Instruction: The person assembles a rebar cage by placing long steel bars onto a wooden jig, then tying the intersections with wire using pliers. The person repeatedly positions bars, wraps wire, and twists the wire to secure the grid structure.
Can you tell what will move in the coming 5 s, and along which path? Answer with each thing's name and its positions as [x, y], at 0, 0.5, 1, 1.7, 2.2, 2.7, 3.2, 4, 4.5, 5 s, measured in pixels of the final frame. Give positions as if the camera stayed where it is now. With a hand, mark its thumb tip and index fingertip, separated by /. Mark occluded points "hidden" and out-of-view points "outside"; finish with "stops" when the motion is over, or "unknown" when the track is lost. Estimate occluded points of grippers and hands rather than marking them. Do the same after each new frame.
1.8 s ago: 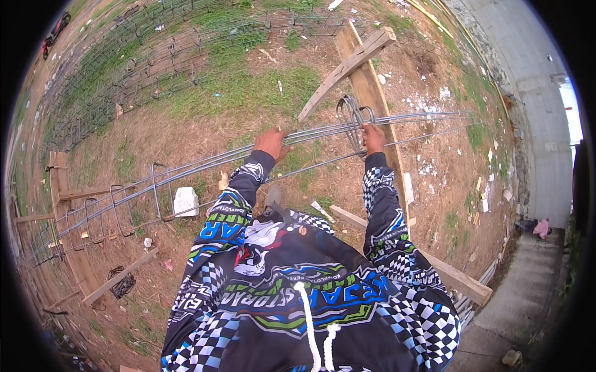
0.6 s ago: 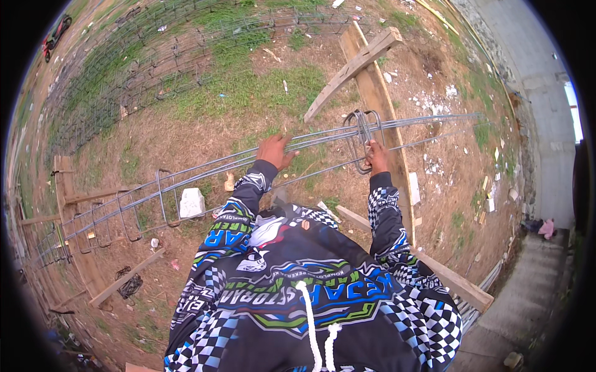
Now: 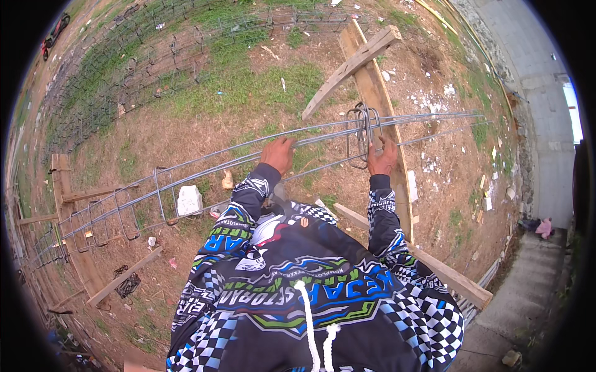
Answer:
rectangular steel stirrup: [372, 136] [368, 142] [366, 139] [223, 167] [219, 166] [216, 165] [217, 164] [219, 172] stops
left hand: [293, 153]/[293, 141] [266, 192]/[225, 165] [231, 199]/[186, 183] [230, 201]/[188, 183] [227, 200]/[190, 183] [216, 194]/[193, 183] [215, 176]/[212, 166] [215, 175]/[212, 166] [222, 199]/[184, 185] [228, 206]/[186, 186]
right hand: [372, 143]/[379, 140] [369, 162]/[376, 162] [368, 157]/[372, 155] [226, 191]/[234, 189] [220, 191]/[228, 189] [218, 188]/[225, 185] [218, 187]/[223, 184] [221, 191]/[227, 192] [228, 193]/[233, 191] [284, 171]/[286, 168]

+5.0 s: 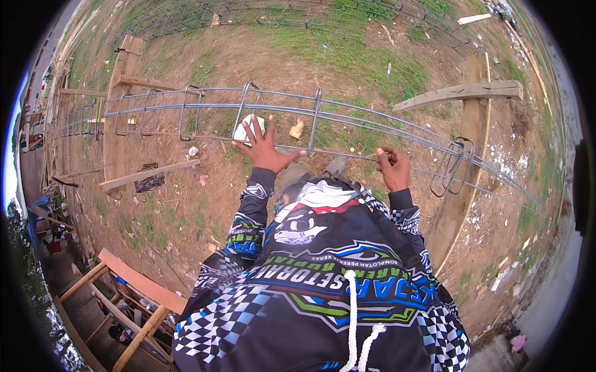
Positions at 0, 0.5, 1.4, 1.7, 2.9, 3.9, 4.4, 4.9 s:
rectangular steel stirrup: [448, 167] [448, 167] [453, 169] [461, 163] [457, 165] [431, 157] [394, 144] [402, 144]
left hand: [304, 155]/[272, 115] [302, 152]/[271, 114] [345, 168]/[344, 145] [428, 156]/[431, 137] [426, 160]/[429, 146] unknown
right hand: [376, 151]/[377, 150] [312, 154]/[315, 127] [453, 174]/[456, 176] [462, 160]/[463, 162] [444, 170]/[447, 169] [413, 155]/[412, 160] [375, 139]/[375, 145] [379, 139]/[381, 142]

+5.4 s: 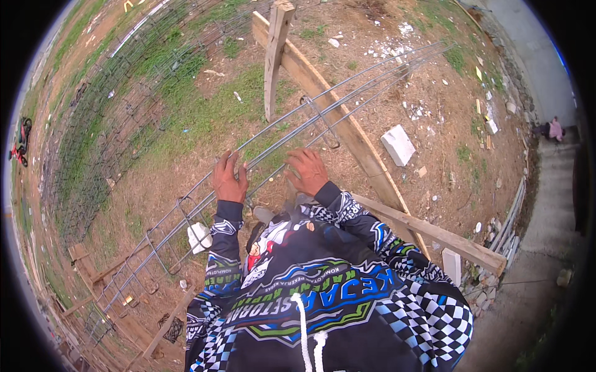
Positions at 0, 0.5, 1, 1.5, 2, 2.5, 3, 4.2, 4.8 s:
rectangular steel stirrup: [238, 179] [238, 179] [238, 179] [238, 179] [225, 182] [227, 180] [228, 181] [228, 180] [232, 183]
rectangular steel stirrup: [320, 122] [320, 122] [320, 122] [320, 122] [320, 122] [320, 122] [320, 122] [277, 139] [277, 139]
long steel bar: [191, 193] [189, 184] [168, 213] [162, 219] stops
left hand: [242, 170]/[235, 156] [243, 133]/[239, 132] [247, 131]/[240, 129] [269, 152]/[248, 139] [237, 207]/[235, 205] [245, 197]/[249, 202] [247, 196]/[249, 203] [245, 197]/[247, 203] [237, 204]/[234, 201]
right hand: [287, 173]/[288, 163] [274, 183]/[274, 172] [283, 186]/[278, 174] [298, 158]/[304, 124] [258, 210]/[253, 161] [252, 206]/[259, 156] [266, 177]/[279, 147] [295, 148]/[300, 144] [327, 187]/[330, 186]

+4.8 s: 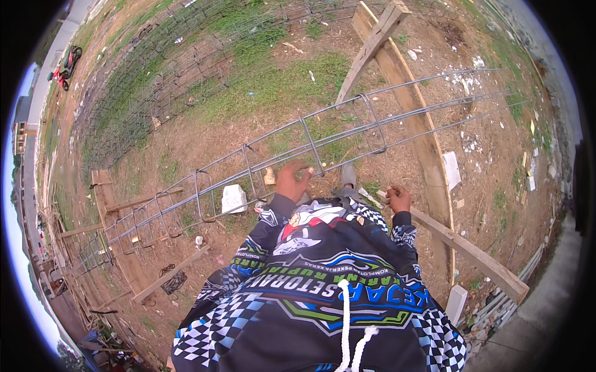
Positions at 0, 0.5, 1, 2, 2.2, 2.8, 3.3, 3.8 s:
left hand: [311, 169]/[307, 165] [235, 213]/[239, 223] [355, 292]/[351, 292] [293, 322]/[297, 320] [288, 311]/[290, 309] [246, 339]/[249, 337] [170, 340]/[169, 339] [169, 323]/[167, 317]
right hand: [388, 187]/[389, 187] [359, 184]/[361, 182] [336, 194]/[338, 192] [227, 282]/[227, 275] [203, 272]/[205, 265] [149, 259]/[149, 254] [131, 294]/[131, 292] [155, 328]/[150, 322]

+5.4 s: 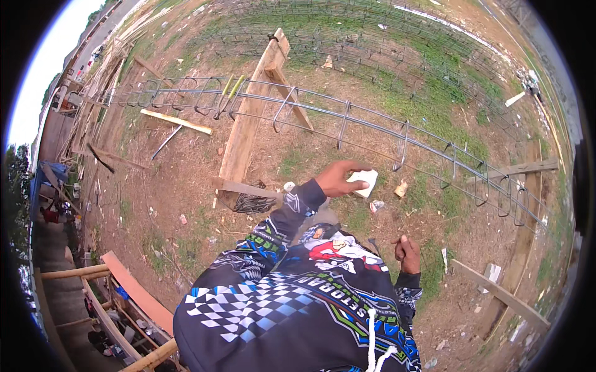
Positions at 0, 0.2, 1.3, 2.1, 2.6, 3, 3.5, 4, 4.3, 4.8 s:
yellow-handled pliers: [228, 95] [228, 95] [226, 91] [515, 258] [522, 264] [526, 268] stops
left hand: [362, 185]/[364, 175] [254, 115]/[243, 108] [222, 96]/[226, 98] [509, 258]/[507, 258] [510, 282]/[511, 277] [520, 270]/[522, 263] [511, 200]/[509, 197] [508, 207]/[504, 207] [513, 205]/[507, 207] [518, 209]/[508, 210]
right hand: [402, 238]/[392, 247] [390, 218]/[387, 226] [407, 271]/[405, 270] [400, 304]/[398, 302] [374, 285]/[371, 283] [457, 304]/[450, 302] [499, 229]/[495, 224] [506, 228]/[502, 222] [503, 224]/[499, 222] [507, 226]/[504, 223]

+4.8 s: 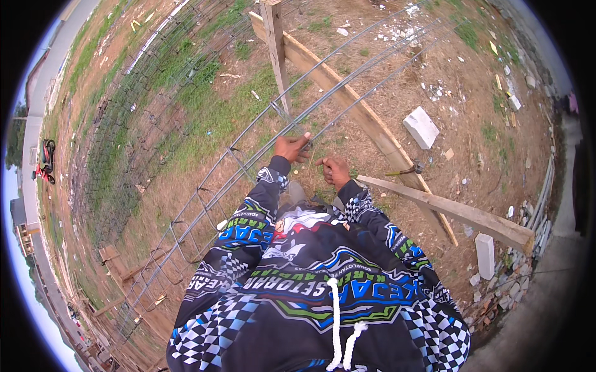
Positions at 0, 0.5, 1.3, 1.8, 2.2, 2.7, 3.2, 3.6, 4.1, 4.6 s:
yellow-handled pliers: [405, 171] [405, 171] [405, 171] [405, 171] [405, 171] [405, 171] [405, 171] [410, 173] [455, 165] [354, 161]
thin tie wire: [312, 153] [310, 155] [315, 134] [322, 136] [326, 138] [324, 149] [316, 152] hidden hidden hidden
left hand: [308, 133]/[306, 144] [310, 136]/[307, 146] [316, 135]/[316, 143] [320, 136]/[320, 145] [323, 134]/[324, 144] [323, 139]/[320, 147] [316, 137]/[312, 145] [315, 137]/[311, 148] [315, 135]/[311, 147] [320, 135]/[318, 145]
right hand: [324, 160]/[316, 163] [318, 158]/[320, 163] [317, 126]/[326, 118] [324, 128]/[329, 124] [333, 153]/[336, 150] [329, 174]/[330, 171] [315, 163]/[316, 167] [413, 162]/[425, 168] [473, 164]/[478, 164] [357, 161]/[351, 152]

